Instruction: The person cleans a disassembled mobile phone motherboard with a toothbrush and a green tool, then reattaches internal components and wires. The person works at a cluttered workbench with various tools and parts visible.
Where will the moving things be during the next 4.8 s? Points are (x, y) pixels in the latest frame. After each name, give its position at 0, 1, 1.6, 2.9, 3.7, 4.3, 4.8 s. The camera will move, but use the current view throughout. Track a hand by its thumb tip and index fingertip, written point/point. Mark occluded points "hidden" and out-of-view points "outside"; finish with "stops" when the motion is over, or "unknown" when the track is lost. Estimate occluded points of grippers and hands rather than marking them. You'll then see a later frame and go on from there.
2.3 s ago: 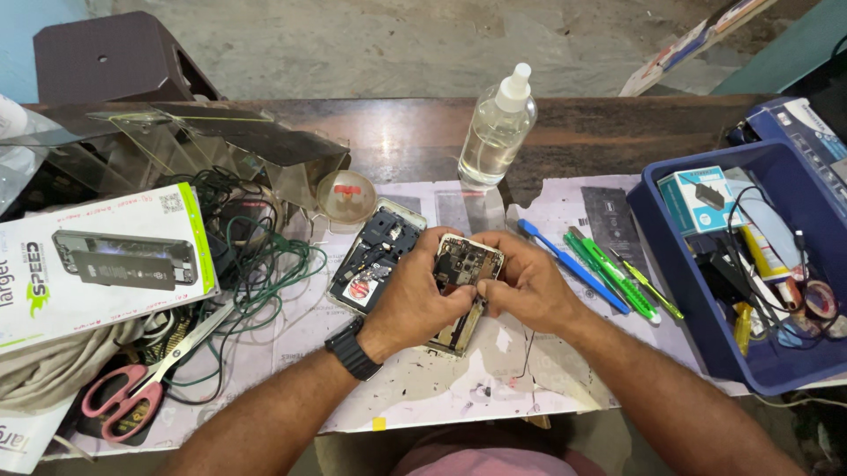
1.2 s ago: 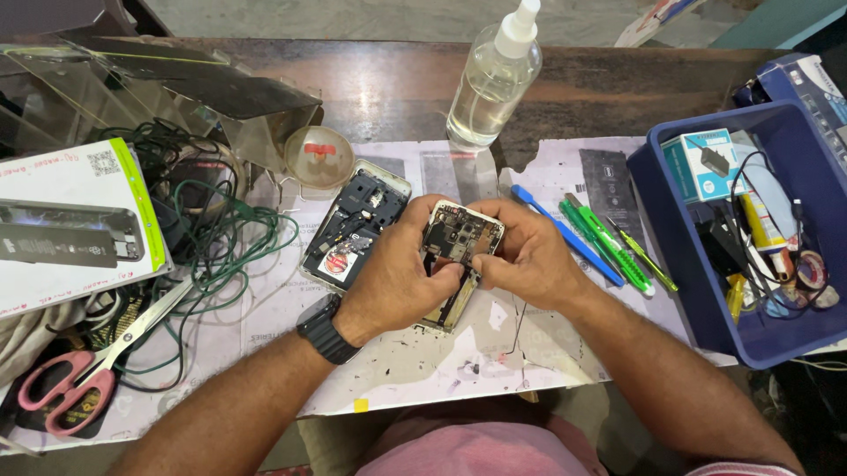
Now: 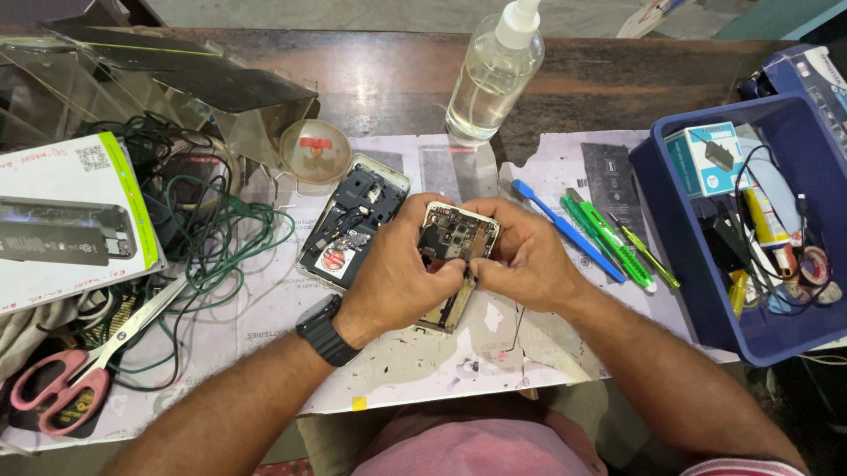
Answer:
left hand: (460, 260)/(447, 206) (461, 263)/(446, 206) (463, 264)/(447, 207) (445, 259)/(452, 197) (452, 261)/(454, 223) (453, 266)/(455, 230) (460, 263)/(458, 234)
right hand: (473, 268)/(456, 216) (471, 269)/(451, 218) (467, 271)/(449, 220) (471, 267)/(452, 221) (470, 256)/(456, 209) (512, 233)/(527, 226) outside

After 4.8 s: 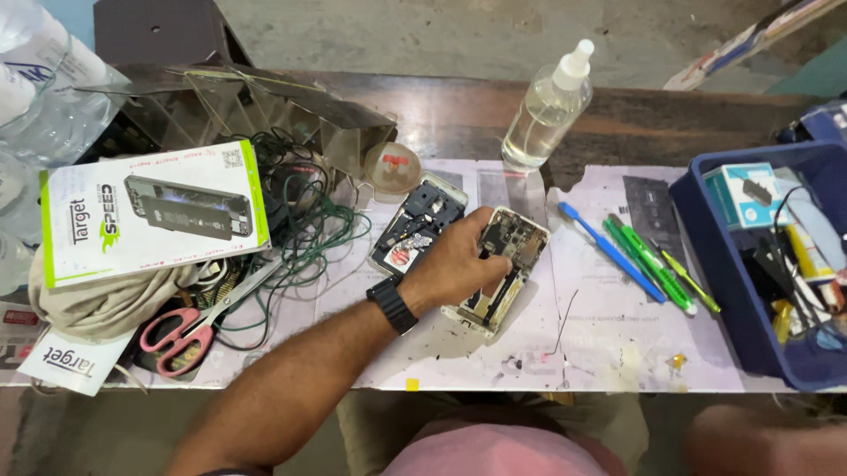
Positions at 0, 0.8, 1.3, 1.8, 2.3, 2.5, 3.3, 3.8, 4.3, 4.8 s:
opened white phone with exposed motherboard: (498, 270) (494, 251) (487, 252) (494, 269) (491, 271) (489, 269) (492, 262) stops
red and black eyeglasses: hidden (660, 338) (683, 367) (613, 350) (597, 344) (602, 334) (608, 332) (612, 355) (608, 331) (593, 325)
left hand: (506, 262)/(504, 238) (503, 248)/(511, 224) (493, 251)/(504, 220) (502, 259)/(506, 231) (500, 259)/(509, 235) (501, 257)/(508, 235) (501, 250)/(512, 232) (490, 250)/(510, 230) (489, 247)/(506, 223) (494, 247)/(507, 216)
right hand: (708, 431)/(717, 412) (603, 284)/(592, 264) (634, 344)/(617, 341) (601, 329)/(615, 332) (602, 334)/(612, 328) (601, 332)/(608, 326) (601, 318)/(613, 317) (636, 325)/(631, 322) (623, 304)/(636, 298) (596, 266)/(611, 228)

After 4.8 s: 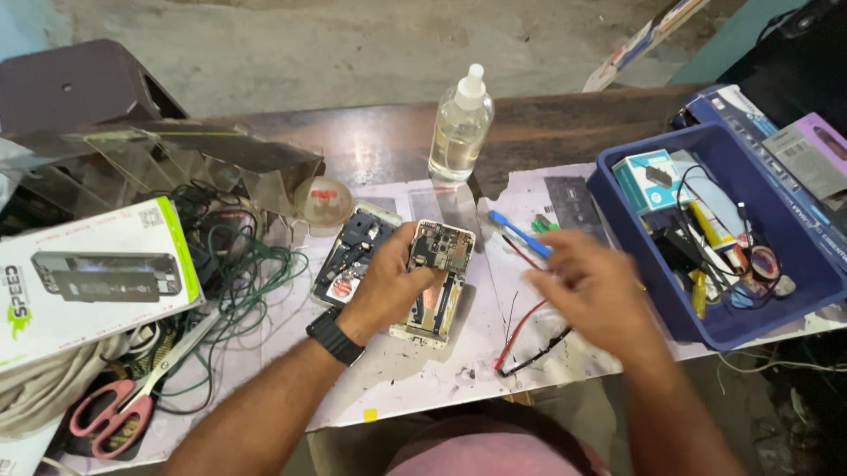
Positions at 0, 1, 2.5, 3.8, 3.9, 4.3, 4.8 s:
right hand: (527, 277)/(536, 239) (473, 271)/(457, 248) (463, 269)/(455, 248) (469, 258)/(464, 259) (468, 258)/(464, 257) (464, 276)/(457, 255) (465, 285)/(453, 260)

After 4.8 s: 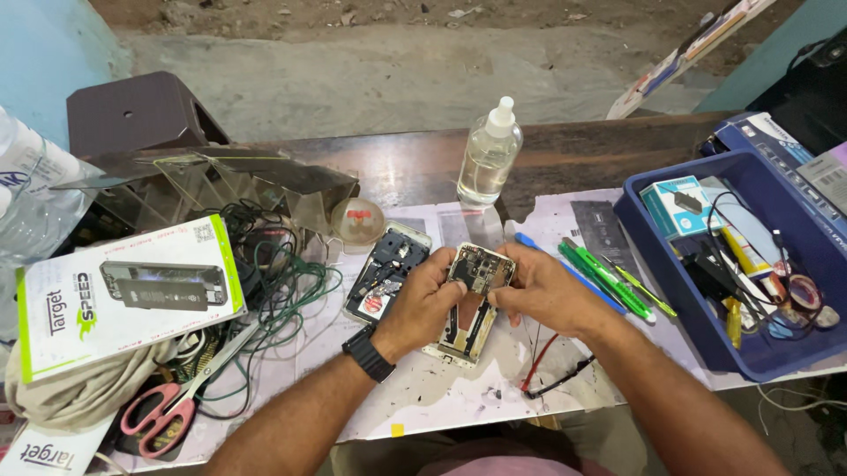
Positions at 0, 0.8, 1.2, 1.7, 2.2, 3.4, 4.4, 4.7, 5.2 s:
red and black eyeglasses: (556, 364) (556, 364) (556, 364) (556, 364) (556, 364) (567, 339) (589, 385) (601, 387) (583, 353)
right hand: (491, 300)/(479, 276) (490, 301)/(477, 274) (489, 299)/(477, 274) (484, 282)/(479, 279) (477, 274)/(479, 279) (596, 322)/(604, 323) (619, 362)/(597, 337) (600, 359)/(597, 333) (598, 339)/(629, 324)

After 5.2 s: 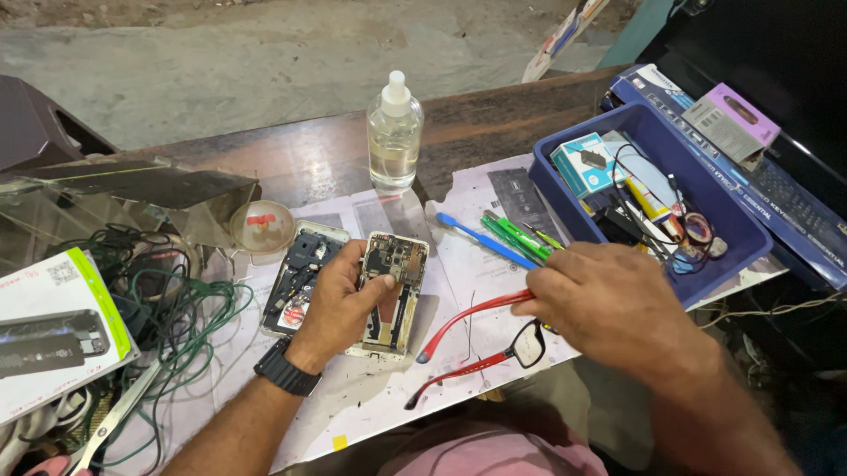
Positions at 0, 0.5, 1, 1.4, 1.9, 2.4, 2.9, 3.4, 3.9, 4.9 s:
red and black eyeglasses: (503, 336) (487, 365) (447, 393) (456, 370) (467, 449) hidden hidden hidden hidden hidden
right hand: (519, 317)/(547, 296) (519, 339)/(533, 310) (469, 366)/(471, 341) (482, 341)/(486, 327) (502, 467)/(504, 417) outside (643, 446)/(623, 440) (605, 430)/(598, 415) (581, 414)/(580, 388) (430, 267)/(415, 226)

